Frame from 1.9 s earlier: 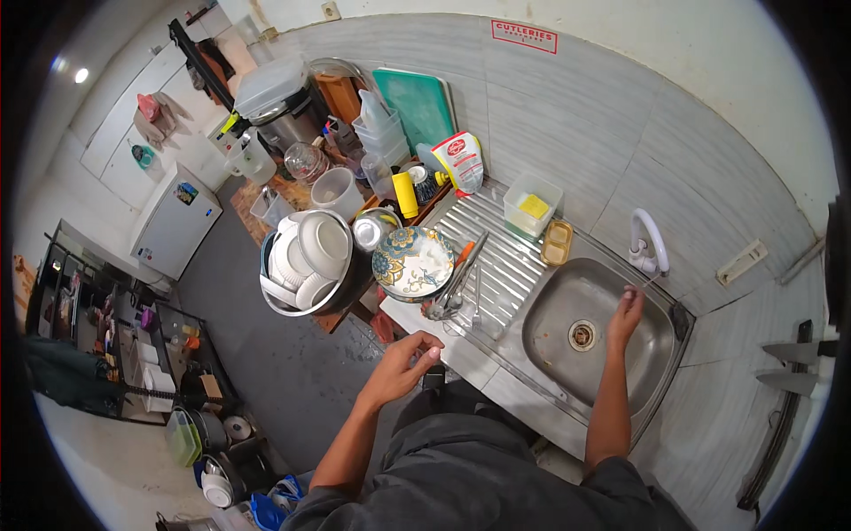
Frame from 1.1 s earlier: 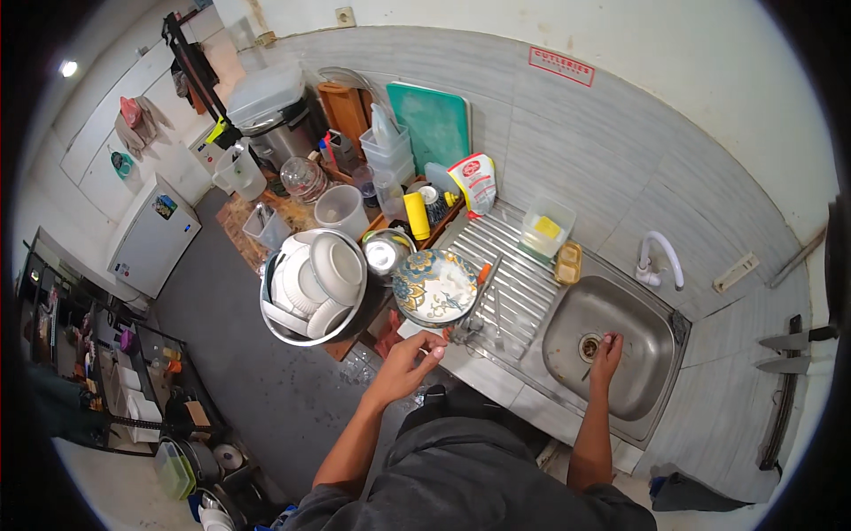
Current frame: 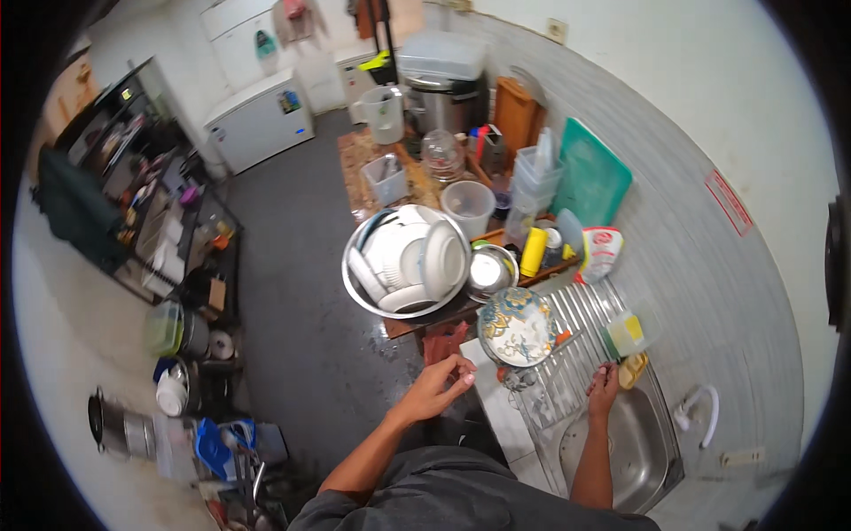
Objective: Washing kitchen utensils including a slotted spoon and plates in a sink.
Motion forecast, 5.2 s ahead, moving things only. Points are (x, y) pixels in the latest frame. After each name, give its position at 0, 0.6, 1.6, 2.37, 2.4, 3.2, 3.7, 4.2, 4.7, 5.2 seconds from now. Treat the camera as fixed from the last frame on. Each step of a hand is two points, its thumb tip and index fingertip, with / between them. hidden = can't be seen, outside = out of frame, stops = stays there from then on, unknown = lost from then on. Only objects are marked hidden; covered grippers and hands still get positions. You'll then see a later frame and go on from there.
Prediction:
metal fork: (602, 376) (530, 372) (406, 414) (355, 377) (354, 373) (319, 296) (312, 236) (316, 205) (310, 199) (309, 195)
left hand: (472, 378)/(470, 370) (347, 388)/(349, 380) (266, 401)/(271, 396) (275, 371)/(281, 369) (274, 366)/(281, 364) (251, 289)/(258, 289) (254, 242)/(259, 244) (267, 201)/(272, 204) (269, 194)/(274, 197) (274, 188)/(279, 190)
right hand: (602, 368)/(599, 369) (541, 350)/(537, 352) (409, 372)/(406, 378) (350, 358)/(353, 368) (349, 353)/(351, 363) (318, 263)/(321, 275) (311, 216)/(313, 227) (317, 184)/(318, 194) (308, 182)/(310, 192) (306, 187)/(309, 196)

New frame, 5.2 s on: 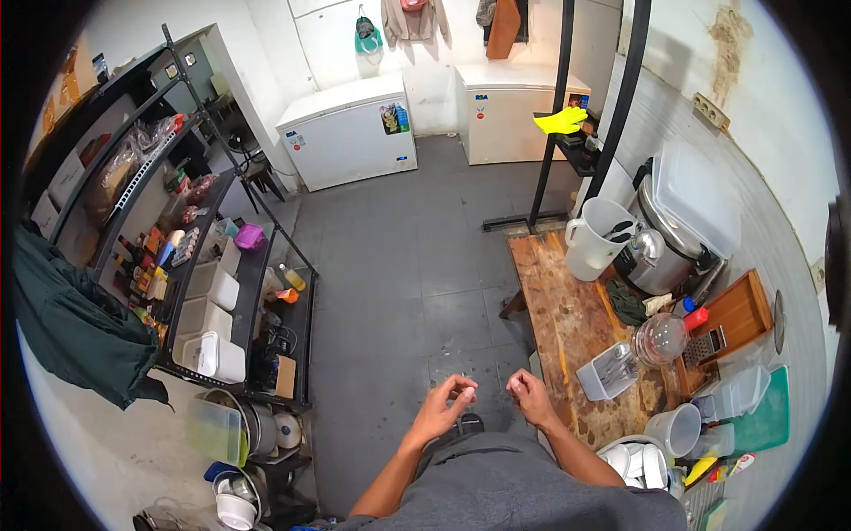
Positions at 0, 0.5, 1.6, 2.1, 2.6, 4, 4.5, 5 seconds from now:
metal fork: (516, 394) (535, 392) (581, 413) (575, 430) (627, 388) hidden hidden hidden
left hand: (472, 393)/(474, 389) (503, 373)/(505, 373) (591, 368)/(589, 373) (578, 390)/(577, 395) (565, 379)/(563, 384) (576, 382)/(578, 387) (593, 467)/(590, 471) (591, 504)/(585, 509)
right hand: (513, 381)/(511, 391) (536, 385)/(531, 393) (585, 409)/(576, 410) (587, 430)/(578, 427) (639, 398)/(639, 389) (557, 434)/(564, 427) (565, 475)/(572, 472) (555, 501)/(558, 501)

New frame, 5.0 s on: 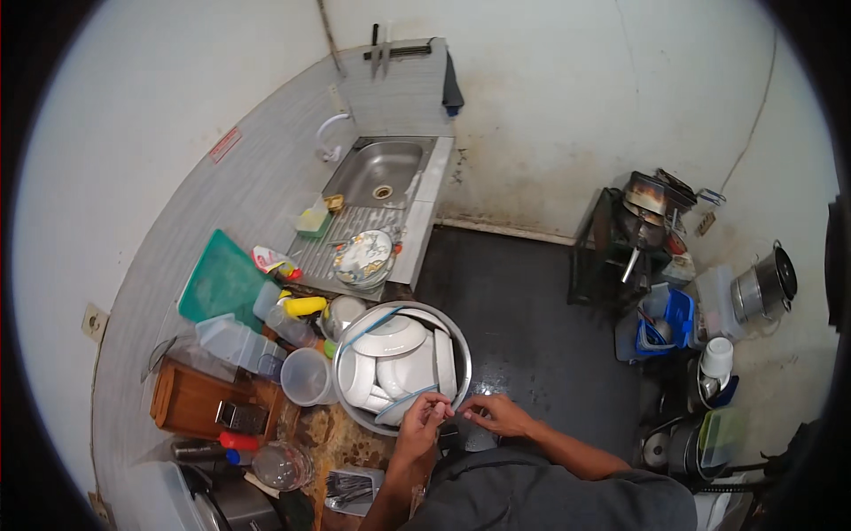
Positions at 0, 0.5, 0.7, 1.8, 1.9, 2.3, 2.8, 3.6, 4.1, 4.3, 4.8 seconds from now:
metal spoon: hidden hidden hidden (370, 236) (370, 236) (370, 236) (370, 236) (370, 236) (370, 236) (378, 241) (383, 175)
left hand: (442, 405)/(448, 400) (513, 366)/(515, 363) (529, 353)/(530, 350) (475, 220)/(478, 220) (468, 216)/(471, 217) (445, 197)/(444, 198) (447, 160)/(446, 162) (449, 156)/(447, 159) (471, 200)/(471, 207) (483, 220)/(483, 225) (436, 195)/(436, 201)
right hand: (469, 415)/(463, 409) (540, 384)/(534, 380) (545, 374)/(539, 372) (494, 243)/(489, 244) (488, 236)/(483, 237) (457, 211)/(452, 214) (456, 172)/(452, 176) (452, 171)/(448, 175) (398, 239)/(404, 239) (387, 252)/(397, 251) (385, 188)/(385, 188)

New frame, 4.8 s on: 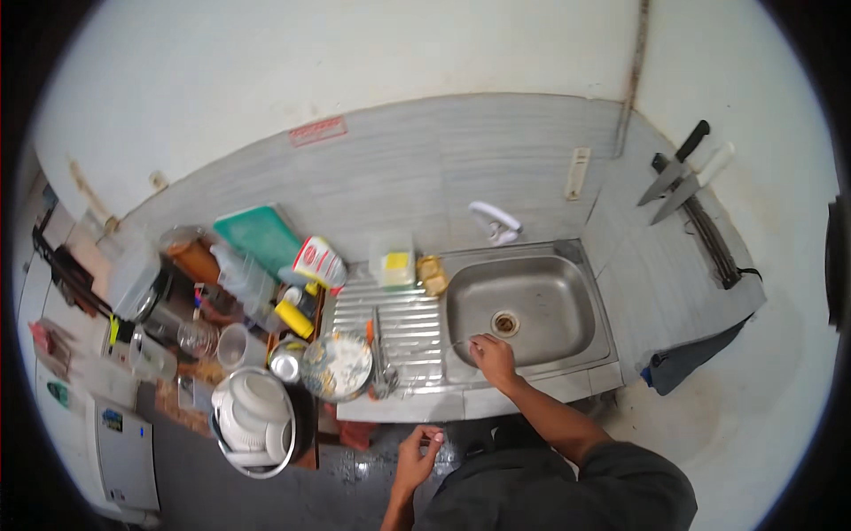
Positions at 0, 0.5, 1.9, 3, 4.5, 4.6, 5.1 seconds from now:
metal spoon: (453, 345) (520, 276) (526, 269) (520, 277) (476, 330) (466, 342) (378, 420)
left hand: (440, 434)/(439, 433) (501, 371)/(500, 370) (524, 269)/(532, 271) (525, 263)/(527, 258) (482, 332)/(483, 321) (475, 340)/(477, 329) (385, 415)/(382, 404)
right hand: (471, 344)/(474, 342) (511, 251)/(512, 248) (539, 297)/(542, 287) (524, 295)/(519, 286) (525, 263)/(505, 276) (531, 265)/(507, 277) (390, 399)/(383, 396)

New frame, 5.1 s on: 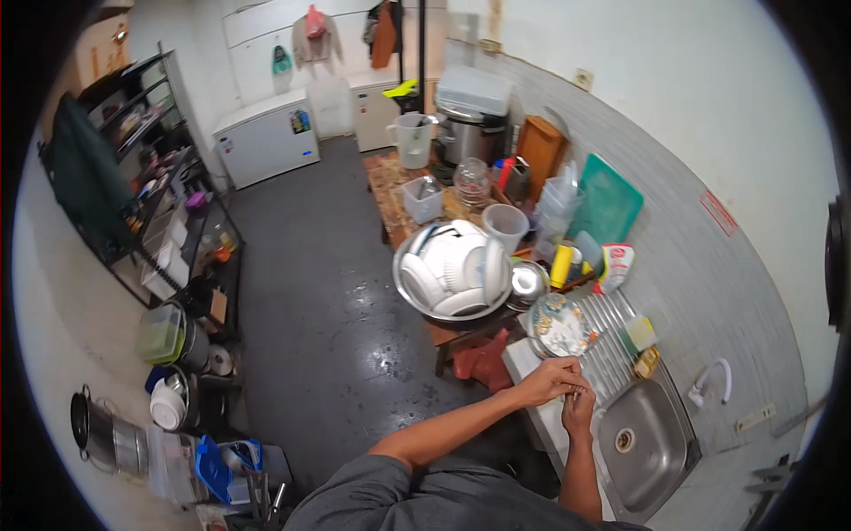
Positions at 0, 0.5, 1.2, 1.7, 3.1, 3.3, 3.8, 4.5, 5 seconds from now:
metal spoon: (578, 390) (396, 382) (334, 390) (354, 367) (322, 250) (322, 235) (326, 189) (335, 180) (340, 177)
left hand: (576, 392)/(587, 385) (390, 387)/(394, 375) (328, 386)/(325, 378) (349, 363)/(347, 354) (324, 245)/(324, 237) (324, 230)/(326, 221) (328, 183)/(328, 178) (337, 174)/(338, 169) (340, 171)/(342, 166)
right hand: (567, 387)/(565, 380) (407, 391)/(406, 391) (345, 396)/(346, 398) (365, 372)/(364, 376) (334, 255)/(333, 259) (336, 240)/(335, 244) (336, 193)/(335, 195) (343, 184)/(341, 185) (347, 183)/(345, 184)

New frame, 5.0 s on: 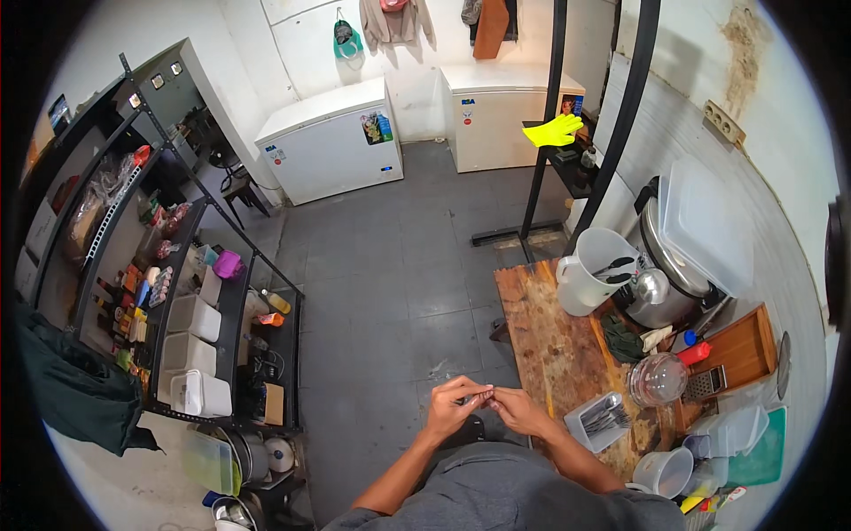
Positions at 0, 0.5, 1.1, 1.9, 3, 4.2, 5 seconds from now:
metal spoon: (481, 396) (508, 361) (562, 356) (606, 425) hidden hidden hidden
left hand: (486, 394)/(490, 384) (511, 356)/(519, 347) (574, 356)/(584, 352) (577, 411)/(593, 403) (581, 455)/(584, 457) outside unknown
right hand: (492, 404)/(487, 399) (511, 372)/(506, 365) (550, 363)/(553, 360) (604, 433)/(607, 432) (535, 466)/(554, 464) outside unknown

